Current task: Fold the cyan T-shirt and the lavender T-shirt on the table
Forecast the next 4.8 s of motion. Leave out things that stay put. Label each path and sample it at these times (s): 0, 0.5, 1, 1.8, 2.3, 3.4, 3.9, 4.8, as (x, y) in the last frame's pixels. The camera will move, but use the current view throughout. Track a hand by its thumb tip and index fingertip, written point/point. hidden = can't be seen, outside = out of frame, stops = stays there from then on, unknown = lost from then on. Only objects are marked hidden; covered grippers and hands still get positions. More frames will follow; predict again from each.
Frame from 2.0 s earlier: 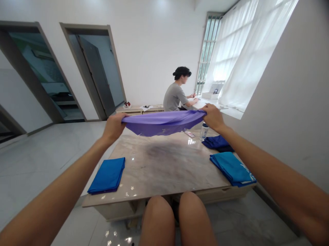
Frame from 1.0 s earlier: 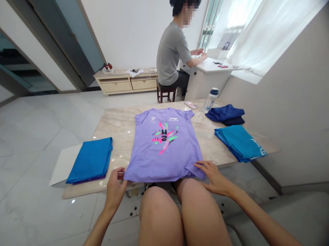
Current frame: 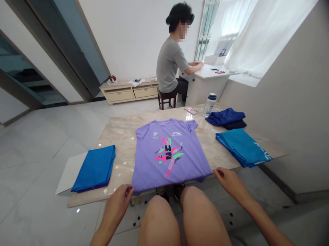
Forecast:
lavender T-shirt: (169, 152) (170, 155) (175, 167) (174, 164) (172, 165) (173, 166) (174, 163) (175, 163)
left hand: (133, 190)/(132, 193) (135, 194)/(133, 201) (135, 209)/(136, 213) (130, 157)/(127, 160) (128, 162)/(123, 169) (158, 168)/(156, 158) (159, 167)/(158, 157) (159, 166)/(158, 156)
right hand: (214, 171)/(215, 177) (205, 183)/(207, 186) (219, 197)/(219, 202) (187, 156)/(187, 159) (186, 156)/(186, 157) (190, 159)/(188, 158) (209, 149)/(214, 151) (233, 175)/(233, 181)

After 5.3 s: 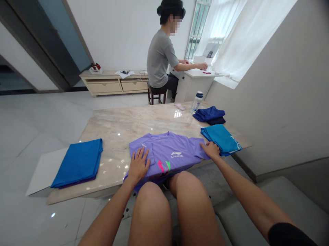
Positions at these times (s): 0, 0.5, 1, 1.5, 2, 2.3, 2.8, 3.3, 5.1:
lavender T-shirt: (164, 154) (164, 154) (163, 155) (161, 156) (162, 157) (159, 149) (154, 145) (153, 154) (149, 157)
left hand: (148, 159)/(148, 149) (148, 159)/(148, 150) (148, 159)/(148, 150) (140, 145)/(138, 140) (140, 149)/(136, 147) (136, 125)/(132, 123) (126, 123)/(122, 123) (122, 170)/(124, 168) (187, 163)/(183, 159)
right hand: (200, 143)/(205, 145) (202, 136)/(204, 135) (192, 136)/(193, 134) (182, 138)/(181, 135) (180, 141)/(183, 138) (176, 118)/(177, 117) (178, 120)/(179, 121) (184, 164)/(180, 162) (180, 140)/(181, 145)

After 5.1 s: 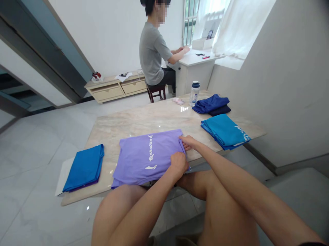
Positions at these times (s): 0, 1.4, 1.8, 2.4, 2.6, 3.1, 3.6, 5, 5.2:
lavender T-shirt: (149, 157) (137, 163) (140, 161) (141, 162) (141, 162) (129, 134) (151, 156) (141, 146) (131, 161)
left hand: (186, 161)/(183, 157) (116, 175)/(119, 174) (124, 160)/(120, 161) (129, 159)/(126, 163) (128, 158)/(127, 161) (106, 135)/(105, 136) (121, 148)/(120, 148) (137, 154)/(143, 157) unknown
right hand: (178, 137)/(180, 142) (126, 138)/(127, 140) (150, 145)/(152, 147) (146, 159)/(152, 159) (148, 157)/(152, 156) (145, 121)/(152, 124) (161, 137)/(164, 139) (144, 128)/(149, 130) (138, 134)/(143, 137)

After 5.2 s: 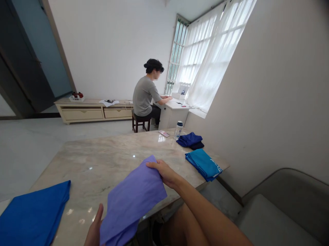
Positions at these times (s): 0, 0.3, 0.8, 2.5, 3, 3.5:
lavender T-shirt: (133, 200) (141, 195) (199, 177) (207, 162) stops
right hand: (145, 164)/(147, 168) (148, 170)/(153, 174) (196, 159)/(198, 161) (217, 226)/(213, 224) outside/(188, 238) outside

